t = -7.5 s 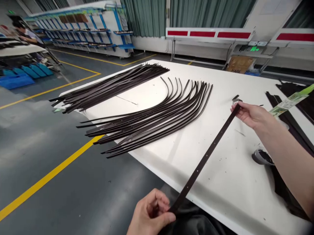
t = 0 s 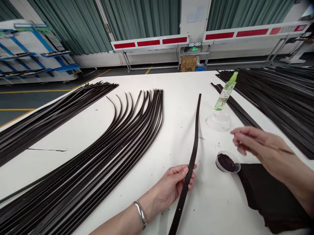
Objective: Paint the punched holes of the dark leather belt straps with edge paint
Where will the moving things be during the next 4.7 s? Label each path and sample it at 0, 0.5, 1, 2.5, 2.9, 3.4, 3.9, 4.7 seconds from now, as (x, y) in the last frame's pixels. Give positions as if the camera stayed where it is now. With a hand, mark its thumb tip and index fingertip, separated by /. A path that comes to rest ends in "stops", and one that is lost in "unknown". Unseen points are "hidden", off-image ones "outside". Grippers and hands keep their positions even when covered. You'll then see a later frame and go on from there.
dark leather belt strap: (191, 166) (197, 161) (197, 160) (198, 168) (199, 169) (199, 168) (197, 168) (199, 166)
thin metal paint applicator rod: (267, 146) (251, 154) (244, 156) (228, 181) (228, 181) (231, 184) (242, 179) (262, 158)
left hand: (191, 167)/(197, 169) (192, 177)/(197, 175) (195, 180)/(199, 177) (198, 182)/(200, 175) (199, 182)/(200, 176) (200, 180)/(201, 176) (198, 178)/(201, 173) (199, 181)/(202, 178)
right hand: (238, 135)/(235, 132) (241, 156)/(235, 164) (234, 157)/(232, 165) (221, 182)/(210, 178) (220, 183)/(209, 180) (216, 183)/(207, 182) (227, 178)/(215, 172) (243, 154)/(233, 152)

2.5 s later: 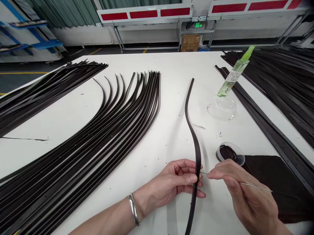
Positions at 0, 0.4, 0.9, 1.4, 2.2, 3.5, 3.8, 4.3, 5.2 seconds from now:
thin metal paint applicator rod: (236, 182) (237, 182) (240, 186) (254, 179) (279, 154) (261, 167) (240, 185) (242, 187) (257, 185)
right hand: (226, 181)/(214, 178) (225, 182)/(214, 180) (220, 182)/(210, 182) (233, 176)/(220, 170) (254, 148)/(240, 145) (249, 165)/(231, 172) (227, 182)/(215, 184) (223, 182)/(212, 185) (235, 178)/(217, 174)

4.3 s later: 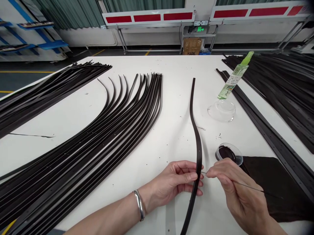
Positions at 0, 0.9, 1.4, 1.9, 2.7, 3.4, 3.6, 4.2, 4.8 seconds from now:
thin metal paint applicator rod: (238, 183) (252, 182) (227, 153) (258, 150) (246, 149) (254, 164) (241, 180) (239, 184) (239, 188)
left hand: (199, 177)/(203, 170) (198, 175)/(201, 168) (201, 183)/(207, 179) (197, 174)/(197, 170) (197, 173)/(198, 170) (198, 176)/(200, 171) stops
right hand: (221, 179)/(211, 182) (232, 176)/(216, 172) (210, 147)/(210, 148) (246, 150)/(236, 154) (237, 151)/(232, 156) (241, 163)/(228, 170) (230, 177)/(217, 178) (220, 179)/(211, 180) (217, 180)/(207, 182)

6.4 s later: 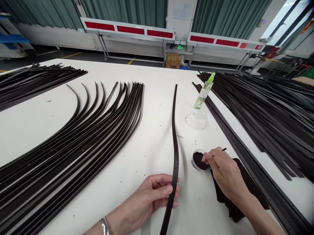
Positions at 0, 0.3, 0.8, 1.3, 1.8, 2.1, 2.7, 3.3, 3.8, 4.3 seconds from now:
dark leather belt strap: (176, 166) (176, 167) (175, 167) (175, 173) (175, 173) (174, 174) (173, 174) (176, 173) (177, 167) (177, 167)
thin metal paint applicator rod: (215, 155) (213, 156) (225, 158) (204, 192) (206, 194) (206, 195) (210, 185) (218, 159) (216, 156) (214, 156)
left hand: (173, 187)/(175, 182) (173, 187)/(174, 182) (173, 187)/(174, 182) (173, 191)/(175, 183) (174, 191)/(175, 184) (174, 191)/(177, 184) (172, 190)/(176, 183) (172, 196)/(175, 190) (173, 187)/(174, 184) (174, 188)/(173, 184)
right hand: (207, 157)/(205, 164) (205, 157)/(203, 165) (219, 158)/(209, 167) (196, 190)/(184, 194) (191, 190)/(179, 194) (190, 192)/(179, 197) (196, 182)/(187, 179) (204, 153)/(198, 145) (207, 157)/(205, 165) (208, 158)/(205, 164)

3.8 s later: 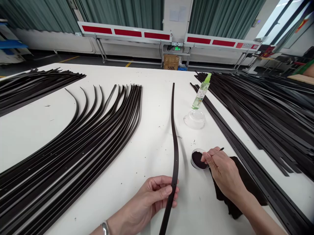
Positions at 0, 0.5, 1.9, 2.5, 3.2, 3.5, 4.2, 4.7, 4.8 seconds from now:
dark leather belt strap: (176, 166) (176, 167) (174, 174) (174, 173) (177, 173) (176, 170) (176, 166) stops
thin metal paint applicator rod: (213, 155) (212, 155) (205, 190) (205, 196) (198, 158) (219, 153) (212, 156) (224, 157) (221, 159)
left hand: (173, 187)/(174, 183) (173, 187)/(173, 183) (172, 189)/(175, 184) (172, 187)/(174, 182) (173, 195)/(179, 190) (172, 191)/(174, 186) (173, 188)/(174, 184) stops
right hand: (206, 156)/(204, 164) (206, 157)/(203, 163) (190, 188)/(180, 191) (190, 192)/(179, 192) (183, 157)/(184, 156) (208, 152)/(201, 146) (204, 158)/(203, 164) (217, 155)/(207, 162) (214, 157)/(204, 164)

